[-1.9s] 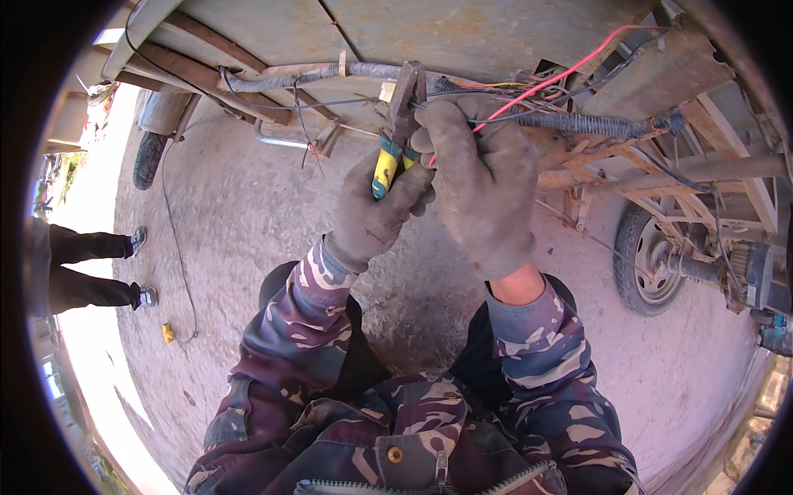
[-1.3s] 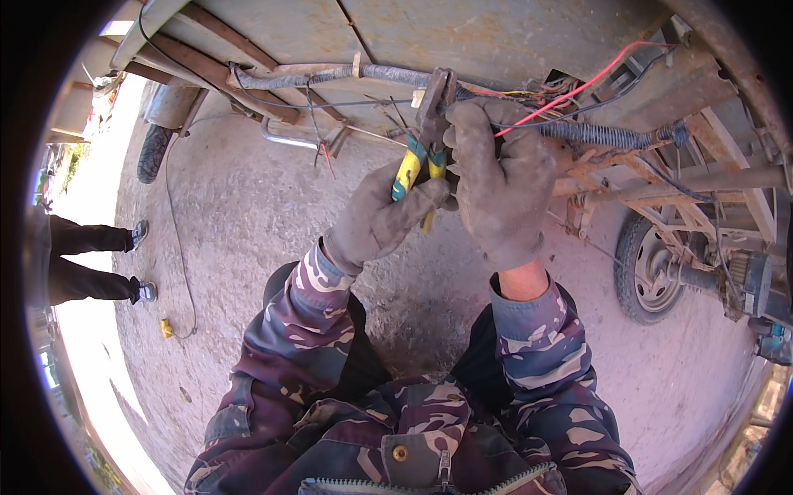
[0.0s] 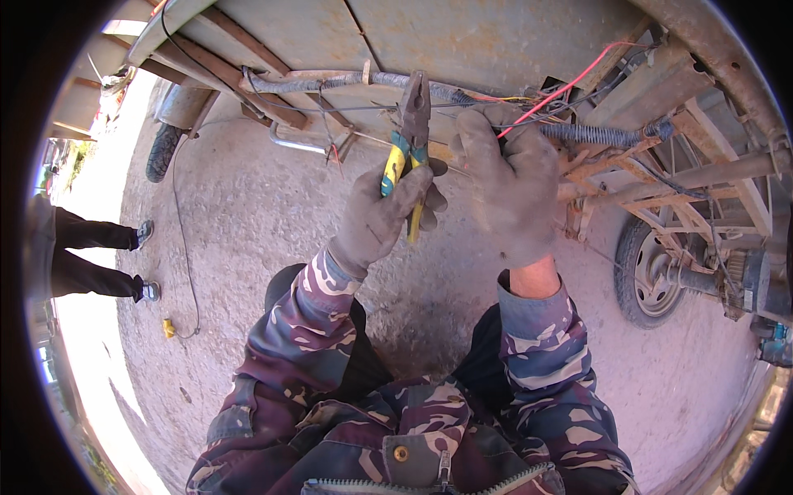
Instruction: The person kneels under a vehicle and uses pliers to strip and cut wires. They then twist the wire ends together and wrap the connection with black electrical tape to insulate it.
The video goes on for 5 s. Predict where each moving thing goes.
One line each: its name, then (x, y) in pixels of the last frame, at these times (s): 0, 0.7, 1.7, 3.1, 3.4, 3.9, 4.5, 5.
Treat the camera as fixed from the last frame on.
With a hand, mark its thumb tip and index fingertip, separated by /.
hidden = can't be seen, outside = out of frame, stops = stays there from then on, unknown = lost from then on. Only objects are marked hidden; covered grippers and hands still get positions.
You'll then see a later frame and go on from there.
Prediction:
yellow and green pliers: (410, 140) (396, 320) stops
long red wire: (560, 90) (559, 114) (501, 26) (503, 21) (491, 18) (500, 19) (500, 20) (513, 32)
thin black wire: (585, 106) (595, 118) (519, 24) (524, 21) (511, 19) (521, 23) (519, 23) (531, 34)
black cable with red and black wire ends: (328, 134) (328, 134) (356, 73) (363, 59) (373, 69) (372, 72) (364, 82) (333, 78)
left hand: (424, 168)/(436, 172) (438, 263)/(441, 240) (359, 59)/(376, 64) (361, 49)/(385, 52) (374, 48)/(401, 58) (375, 54)/(394, 64) (369, 54)/(387, 64) (382, 57)/(411, 60)
right hand: (468, 116)/(462, 130) (505, 158)/(487, 115) (434, 33)/(407, 54) (444, 16)/(416, 29) (436, 14)/(407, 35) (440, 22)/(413, 37) (433, 26)/(406, 38) (434, 39)/(410, 51)

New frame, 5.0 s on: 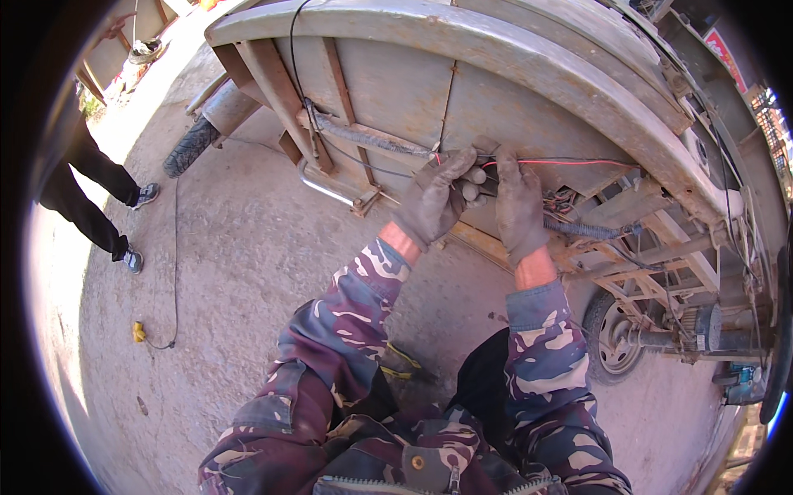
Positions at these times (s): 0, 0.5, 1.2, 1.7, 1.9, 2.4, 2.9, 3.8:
yellow and green pliers: (405, 365) (405, 365) (405, 365) (418, 372) (415, 367) (435, 342) (483, 240) (513, 198)
long red wire: (564, 162) (615, 181) stops
thin black wire: (567, 158) (556, 157) (510, 166) (554, 170) (556, 171) (545, 176) (527, 169) (528, 173)
black cable with red and black wire ends: (439, 157) (437, 156) (427, 158) (436, 179) stops
left hand: (465, 149)/(481, 156) (469, 153)/(480, 163) (446, 149)/(468, 161) (402, 385)/(419, 368) (402, 376)/(421, 368) (432, 355)/(430, 346) (469, 268)/(476, 240) (502, 245)/(504, 218)
right hand: (505, 147)/(478, 146) (508, 251)/(512, 253) (517, 172)/(519, 172) (559, 192)/(552, 181) (565, 190)/(555, 182) (556, 189)/(543, 180) (538, 185)/(532, 186) (537, 186)/(533, 185)

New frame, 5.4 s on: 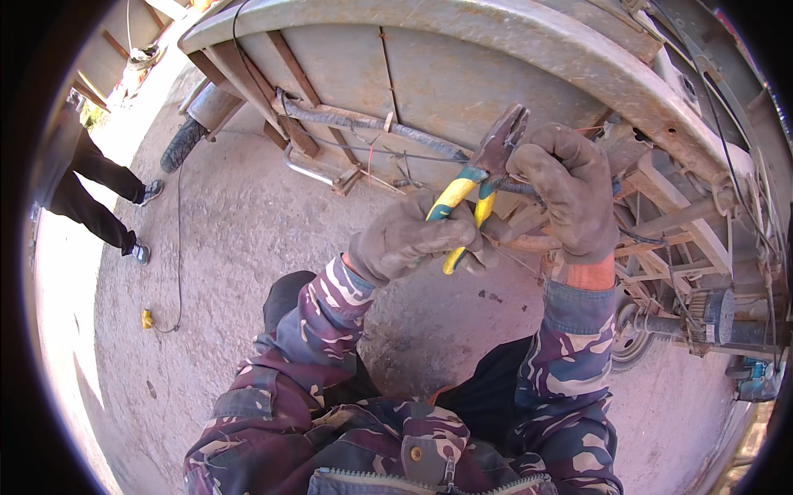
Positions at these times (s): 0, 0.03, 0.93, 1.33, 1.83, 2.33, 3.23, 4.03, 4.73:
yellow and green pliers: (478, 177) (479, 177) (460, 170) (475, 180) (419, 142) (291, 126) (310, 129) (313, 156) (324, 164)
thin black wire: (514, 145) (515, 145) (496, 135) (512, 142) (567, 150) (488, 121) (525, 159) stops
black cable with red and black wire ends: (370, 146) (370, 146) (370, 146) (370, 146) (370, 146) (370, 146) (370, 146) (332, 147) (346, 154)
left hand: (466, 226)/(477, 235) (467, 227)/(478, 235) (462, 226)/(458, 220) (462, 235)/(484, 251) (404, 174)/(434, 207) (317, 149)/(340, 142) (334, 151)/(338, 144) (325, 186)/(334, 177) (329, 191)/(326, 176)
right hand: (524, 159)/(522, 172) (525, 159)/(522, 172) (492, 149)/(491, 153) (509, 181)/(509, 166) (562, 161)/(541, 161) (491, 142)/(483, 132) (394, 176)/(400, 169) (331, 137)/(337, 139) (339, 149)/(352, 151)

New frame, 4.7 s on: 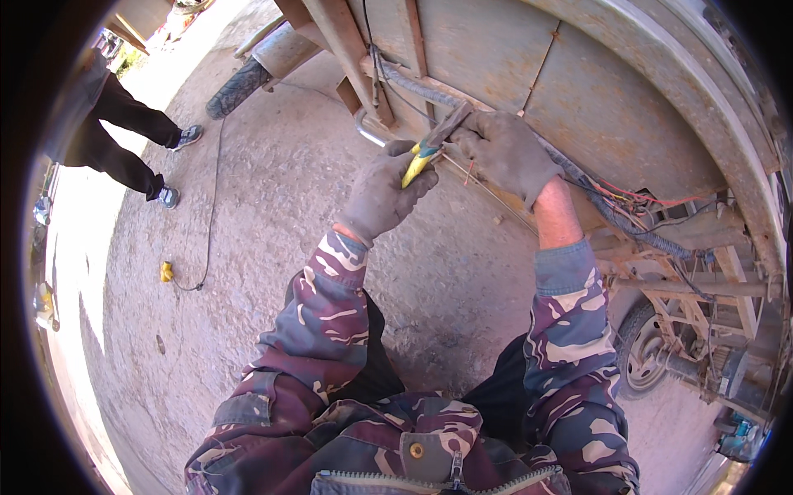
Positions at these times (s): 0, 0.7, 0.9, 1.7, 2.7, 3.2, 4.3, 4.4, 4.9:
yellow and green pliers: (431, 146) (430, 149) (428, 154) (428, 149) (429, 151) (436, 215) hidden hidden hidden
thin black wire: (669, 222) (669, 222) (669, 222) (669, 222) (669, 222) (669, 222) (669, 222) (669, 222) (667, 184)
black cable with red and black wire ends: (473, 146) (473, 147) (474, 151) (472, 148) (473, 144) (490, 148) (507, 156) (505, 155) (523, 143)
left hand: (434, 178)/(429, 160) (436, 181)/(431, 187) (431, 182)/(439, 185) (434, 181)/(428, 175) (422, 171)/(446, 178) (430, 241)/(420, 232) (511, 141)/(511, 129) (510, 139)/(508, 129) (517, 132)/(526, 123)
right hand: (457, 135)/(464, 139) (457, 132)/(450, 135) (458, 139)/(453, 144) (457, 131)/(454, 138) (462, 130)/(453, 141) (491, 129)/(469, 121) (510, 216)/(534, 156) (538, 261)/(560, 206) (621, 196)/(621, 184)

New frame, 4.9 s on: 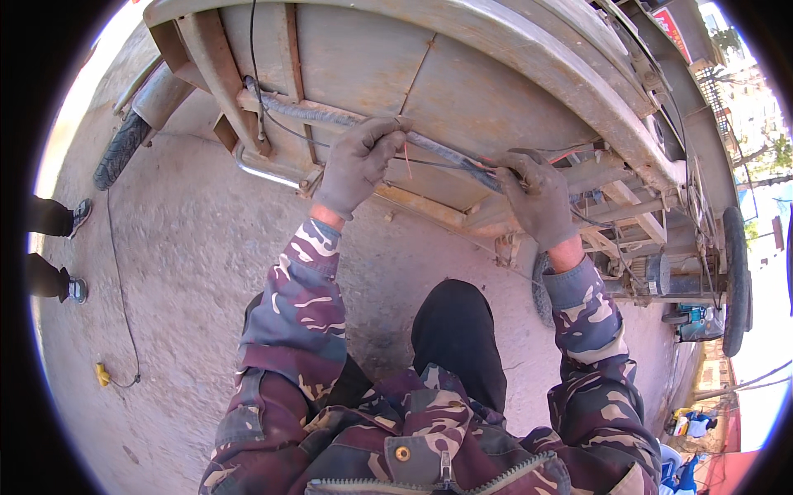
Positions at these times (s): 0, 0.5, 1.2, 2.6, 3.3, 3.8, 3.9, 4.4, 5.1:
thin black wire: (545, 150) (475, 112) (472, 103) (548, 138) (471, 119) (557, 141) (552, 137) (502, 107) (495, 110)
black cable with red and black wire ends: (405, 145) (430, 128) (436, 125) (428, 138) (432, 130) (425, 129) (419, 124) stops
black cable with metal tip: (253, 52) (253, 52) (253, 52) (253, 52) (253, 52) (253, 52) (253, 52) (270, 48) (273, 43)
left hand: (399, 136)/(405, 125) (436, 117)/(441, 109) (436, 113)/(440, 105) (432, 130)/(427, 129) (434, 120)/(434, 113) (413, 108)/(420, 105) (368, 102)/(380, 101) (259, 101)/(273, 103) (255, 116)/(272, 102)
right hand: (504, 169)/(502, 159) (476, 114)/(477, 109) (473, 110)/(472, 107) (484, 135)/(481, 132) (474, 123)/(471, 120) (482, 132)/(478, 124) (483, 133)/(478, 125) (502, 116)/(497, 107) (496, 117)/(494, 111)

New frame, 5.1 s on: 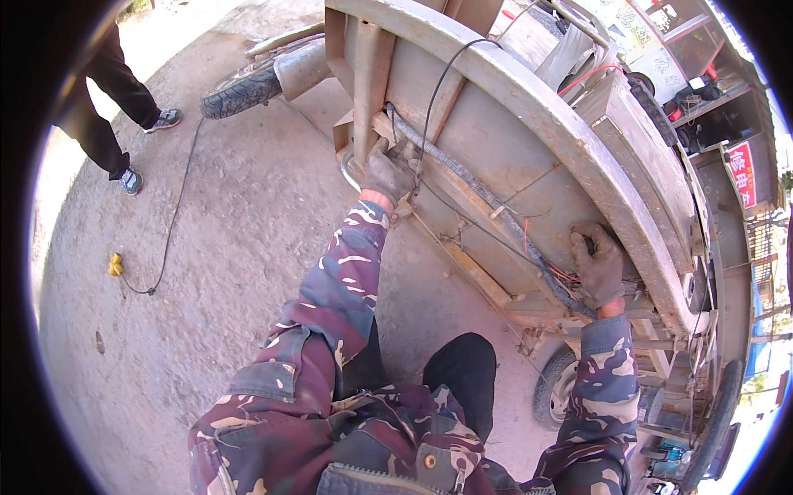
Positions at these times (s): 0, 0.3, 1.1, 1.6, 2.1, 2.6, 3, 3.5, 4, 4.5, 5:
thin black wire: (579, 231) (619, 272) (542, 219) (558, 226) (557, 229) (556, 229) (555, 229) (553, 225) stops
black cable with metal tip: (435, 93) (419, 80) (385, 44) (424, 90) (422, 87) (410, 70) (404, 71) (398, 70) (385, 60) (380, 66) (511, 138)
left hand: (382, 138)/(402, 135) (377, 142)/(389, 140) (380, 113)/(387, 116) (392, 120)/(406, 137) (393, 130)/(403, 136) (384, 117)/(373, 133) (387, 119)/(375, 134) (385, 121)/(373, 123) (379, 114)/(364, 120) (377, 116)/(367, 116) (479, 185)/(473, 174)
right hand: (577, 236)/(577, 230) (559, 242)/(556, 236) (547, 232)/(542, 221) (559, 234)/(555, 225) (560, 237)/(559, 230) (559, 238)/(557, 230) (559, 237)/(555, 230) (556, 234)/(553, 228) (556, 235)/(553, 229) (555, 230)/(550, 223) (554, 230)/(549, 223)

